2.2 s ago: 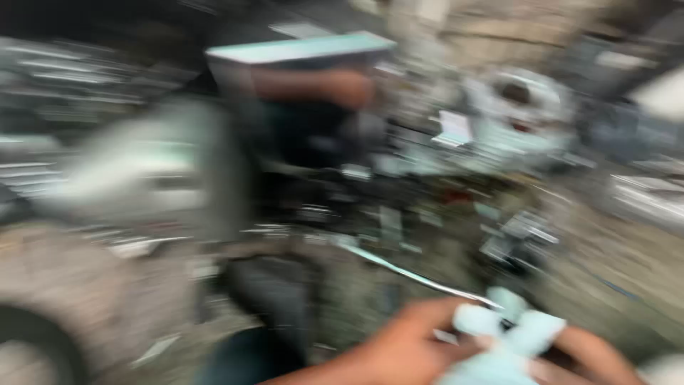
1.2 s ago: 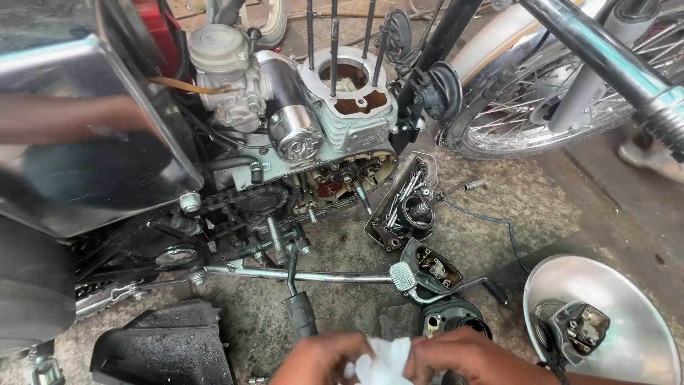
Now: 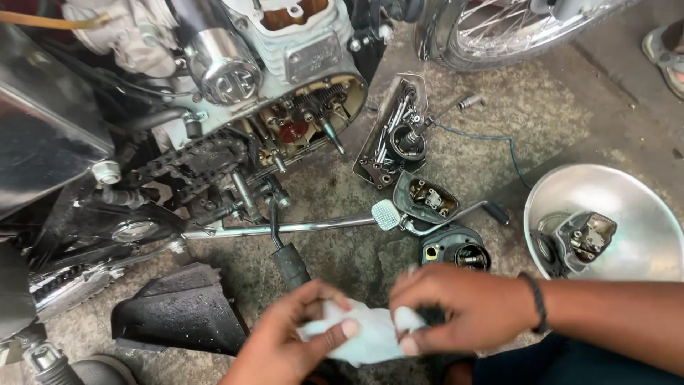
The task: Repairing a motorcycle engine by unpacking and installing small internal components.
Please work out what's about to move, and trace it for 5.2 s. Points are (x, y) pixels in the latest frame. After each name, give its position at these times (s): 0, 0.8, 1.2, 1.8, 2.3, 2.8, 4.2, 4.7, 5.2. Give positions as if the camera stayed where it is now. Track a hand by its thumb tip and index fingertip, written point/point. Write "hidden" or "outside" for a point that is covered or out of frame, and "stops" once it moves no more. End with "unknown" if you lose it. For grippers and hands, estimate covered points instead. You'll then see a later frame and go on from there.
white plastic bag: (363, 334) (352, 322) (365, 340) (376, 330) (302, 324) stops
small black and red cardboard box: hidden hidden hidden hidden (377, 332) (360, 304) (361, 309) (343, 300) (353, 303)
left hand: (351, 329)/(349, 308) (399, 376)/(394, 280) (386, 332)/(378, 292) (387, 338)/(380, 318) (337, 292)/(331, 272) (331, 271)/(360, 258) (394, 310)/(348, 269) (369, 304)/(344, 274) (372, 305)/(354, 273)
right hand: (405, 353)/(409, 339) (372, 363)/(369, 354) unknown

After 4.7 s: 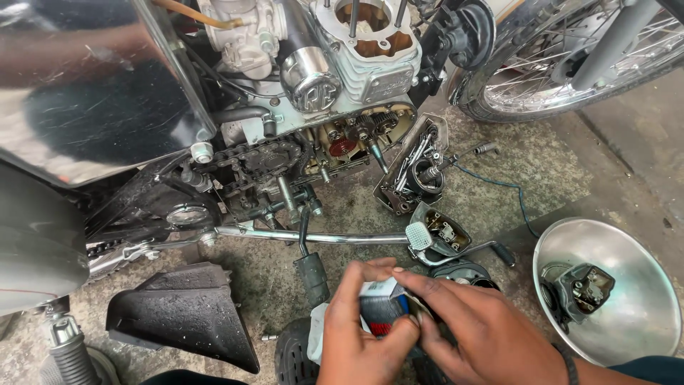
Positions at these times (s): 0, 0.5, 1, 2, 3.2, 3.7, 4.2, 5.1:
small black and red cardboard box: (385, 307) (393, 311) (396, 293) (398, 285) (415, 339) (407, 339) (410, 359) (384, 336)
blue plastic pouch: (403, 305) (408, 305) (397, 277) (394, 265) (446, 259) (436, 268) (444, 263) (421, 261)
left hand: (408, 314)/(387, 282) (413, 315)/(396, 283) (415, 297)/(387, 247) (391, 292)/(377, 246) (404, 278)/(415, 290) (398, 278)/(398, 285) (421, 279)/(412, 281) (388, 271)/(394, 287)
right hand: (422, 327)/(401, 271) (420, 298)/(407, 276) (423, 272)/(420, 244) (413, 300)/(406, 273) (444, 267)/(435, 237) (437, 281)/(441, 245) (440, 278)/(459, 244) (452, 246)/(426, 236)

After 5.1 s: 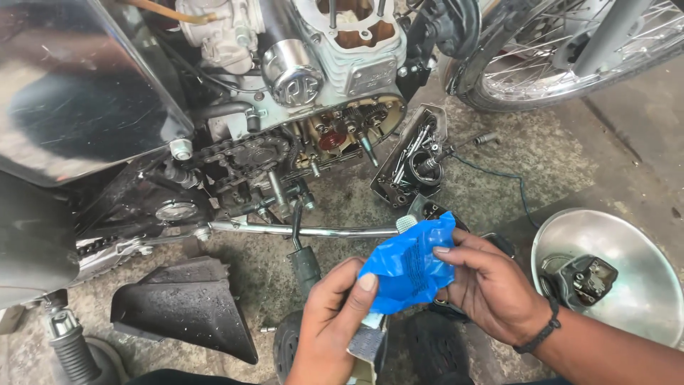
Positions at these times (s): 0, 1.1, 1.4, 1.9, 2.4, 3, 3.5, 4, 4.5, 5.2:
small black and red cardboard box: (367, 348) (372, 348) (406, 359) (401, 353) (399, 344) (392, 345) (393, 343) (395, 348) hidden hidden
blue plastic pouch: (409, 266) (387, 289) (411, 244) (424, 273) (430, 266) (425, 267) (430, 271) (441, 267) (470, 248) (402, 300)
left hand: (372, 278)/(379, 294) (371, 293)/(373, 286) (403, 290)/(406, 268) (378, 283)/(392, 270) (388, 292)/(396, 277) (376, 289)/(382, 265) (385, 294)/(387, 272) (377, 289)/(400, 283) (416, 313)/(400, 305) (393, 300)/(408, 293)
right hand: (443, 249)/(418, 237) (427, 281)/(421, 274) (449, 248)/(425, 263) (460, 253)/(459, 246) (468, 237)/(461, 238) (479, 242)/(490, 248) (466, 255)/(479, 254) (472, 230)/(474, 248) (491, 214)/(468, 218) (415, 336)/(407, 296)

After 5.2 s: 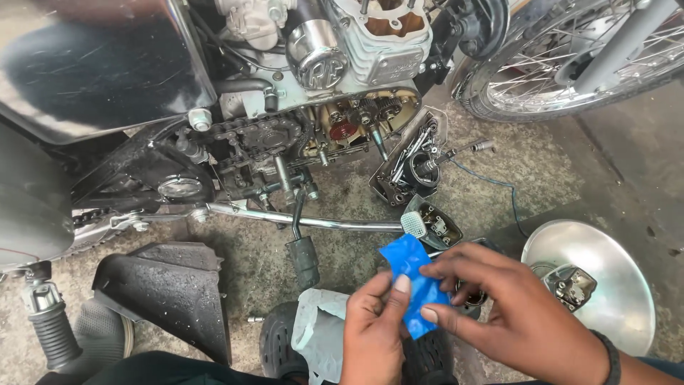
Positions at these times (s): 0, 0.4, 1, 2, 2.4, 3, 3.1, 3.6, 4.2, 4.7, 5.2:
blue plastic pouch: (416, 284) (419, 317) (413, 319) (436, 323) (392, 326) (393, 317) (383, 317) (399, 318) (412, 315) (393, 295) (378, 291)
left hand: (405, 285)/(418, 280) (412, 289)/(417, 306) (372, 311)/(367, 321) (422, 360)/(392, 358) (439, 346)/(387, 363) (435, 338)/(393, 347) (432, 334)/(394, 343) (441, 340)/(398, 342) (414, 307)/(411, 325) (402, 298)/(399, 305) (395, 298)/(394, 301)
right hand: (432, 317)/(424, 279) (431, 339)/(416, 288) (439, 314)/(439, 307) (449, 309)/(441, 297) (433, 307)/(421, 280) (415, 321)/(408, 318) (413, 326)/(404, 322) (417, 327)/(410, 318) (422, 320)/(426, 306) (414, 303)/(416, 294) (403, 291)/(411, 287)

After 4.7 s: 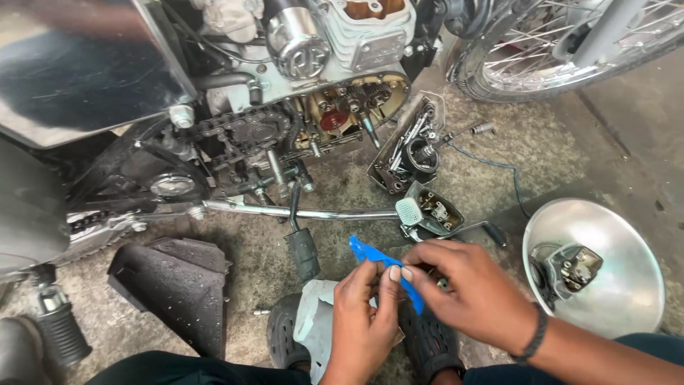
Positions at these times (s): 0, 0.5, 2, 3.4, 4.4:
blue plastic pouch: (388, 267) (373, 264) (418, 261) (444, 309) (435, 299)
left hand: (398, 270)/(395, 277) (390, 269)/(389, 273) (404, 289)/(386, 298) (415, 293)/(410, 278) (398, 282)/(405, 262)
right hand: (409, 274)/(410, 265) (397, 262)/(406, 258) (447, 247)/(434, 224) (464, 284)/(450, 248) (466, 335)/(488, 329)

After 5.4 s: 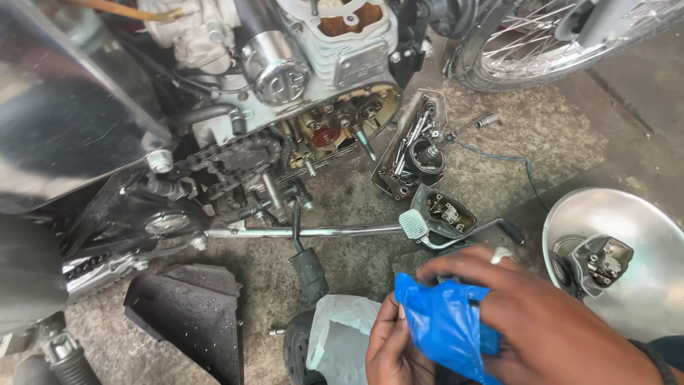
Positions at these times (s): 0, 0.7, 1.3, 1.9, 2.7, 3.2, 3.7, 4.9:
blue plastic pouch: (447, 323) (429, 315) (426, 310) (363, 368) outside outside outside outside
cylindrical metal roller tappet: hidden (460, 326) (492, 336) (537, 340) (470, 376) (474, 373) (469, 383) outside
left hand: (402, 312)/(411, 288) (375, 303)/(383, 281) (363, 306)/(375, 275) (401, 350)/(402, 327) outside/(411, 371) (394, 382)/(419, 368) (397, 384)/(421, 373) outside/(415, 355)
right hand: (475, 361)/(454, 327) (491, 362)/(480, 307) (570, 355)/(523, 335) (582, 351)/(556, 301) (525, 354)/(499, 314) (528, 348)/(501, 308) (521, 375)/(491, 334) outside/(466, 374)

